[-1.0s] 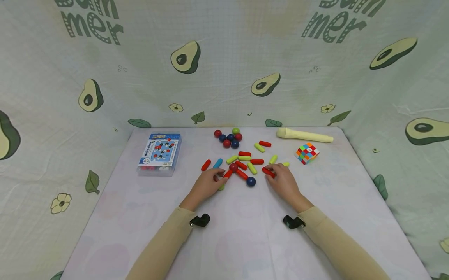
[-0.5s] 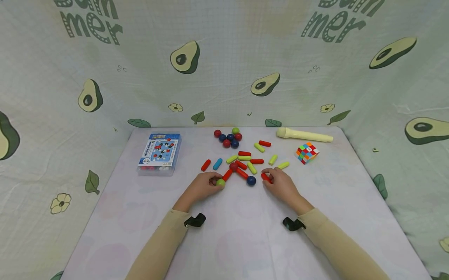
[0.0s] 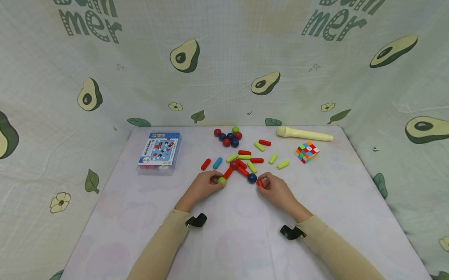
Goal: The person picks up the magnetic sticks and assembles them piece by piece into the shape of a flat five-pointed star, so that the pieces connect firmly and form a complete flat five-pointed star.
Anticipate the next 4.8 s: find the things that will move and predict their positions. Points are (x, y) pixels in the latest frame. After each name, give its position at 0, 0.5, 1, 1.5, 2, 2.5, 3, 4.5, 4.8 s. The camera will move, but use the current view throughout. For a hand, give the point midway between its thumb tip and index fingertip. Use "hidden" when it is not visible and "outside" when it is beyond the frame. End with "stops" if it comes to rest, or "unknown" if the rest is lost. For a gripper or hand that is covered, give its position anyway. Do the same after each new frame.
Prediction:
red magnetic stick: (260, 184) (256, 187) (255, 190) (255, 192) (254, 193) (254, 192) (253, 192) (253, 195) hidden
right hand: (260, 186) (258, 189) (257, 186) (251, 181) (251, 180) (251, 180) (250, 180) (242, 177) (236, 177)

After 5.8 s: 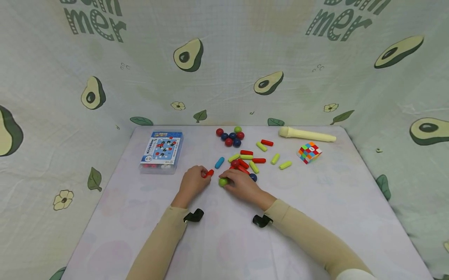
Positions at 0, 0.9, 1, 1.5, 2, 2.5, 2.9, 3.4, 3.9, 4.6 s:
red magnetic stick: (209, 173) (217, 191) (217, 191) (217, 193) (217, 194) (218, 192) (221, 192) stops
left hand: (208, 178) (216, 194) (217, 194) (220, 186) (225, 183) (224, 181) stops
right hand: (222, 184) (223, 184) (223, 184) (234, 181) (251, 178) (251, 179) (249, 178) (249, 176) (249, 175) (247, 158)

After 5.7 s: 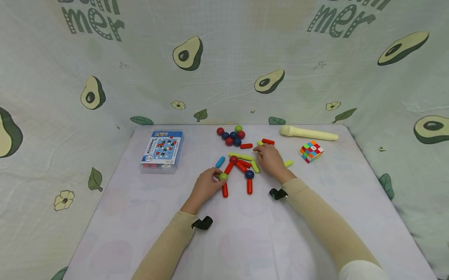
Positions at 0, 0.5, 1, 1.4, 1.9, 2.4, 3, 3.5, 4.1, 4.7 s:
dark blue magnetic ball: (237, 142) (237, 142) (237, 142) (237, 142) (237, 142) (237, 142) (237, 142) (237, 143) (240, 147) (247, 160)
right hand: (257, 154) (242, 157) (245, 153) (244, 154) (242, 154) (245, 152) (242, 143) (237, 143) (240, 148) (246, 161)

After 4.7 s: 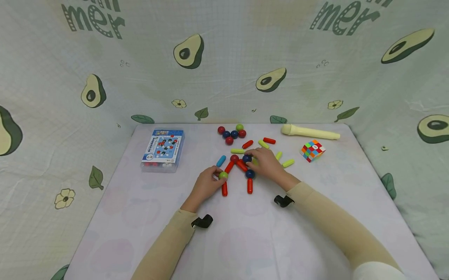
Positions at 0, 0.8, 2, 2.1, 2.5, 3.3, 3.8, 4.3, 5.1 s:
dark blue magnetic ball: (248, 159) (243, 183) (228, 200) stops
right hand: (247, 160) (244, 186) (229, 202) (231, 200) (248, 177) (252, 174) (250, 175) (252, 165) (244, 161)

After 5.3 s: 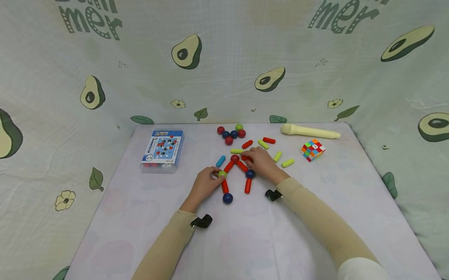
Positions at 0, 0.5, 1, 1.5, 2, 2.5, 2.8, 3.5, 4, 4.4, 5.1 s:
red magnetic ball: (229, 140) (229, 140) (229, 140) (229, 140) (229, 140) (229, 140) (229, 141) (228, 141) (227, 144) (225, 147) (232, 160)
right hand: (245, 160) (250, 160) (248, 174) (250, 174) stops

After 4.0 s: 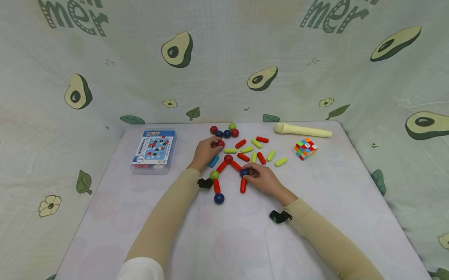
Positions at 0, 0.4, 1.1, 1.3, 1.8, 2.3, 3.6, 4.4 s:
red magnetic ball: (220, 144) (218, 147) (225, 160) (229, 172) (233, 185) (235, 191) (239, 195) (239, 195)
left hand: (222, 143) (219, 147) (229, 162) (233, 173) (236, 186) (238, 194) (235, 190) (216, 174)

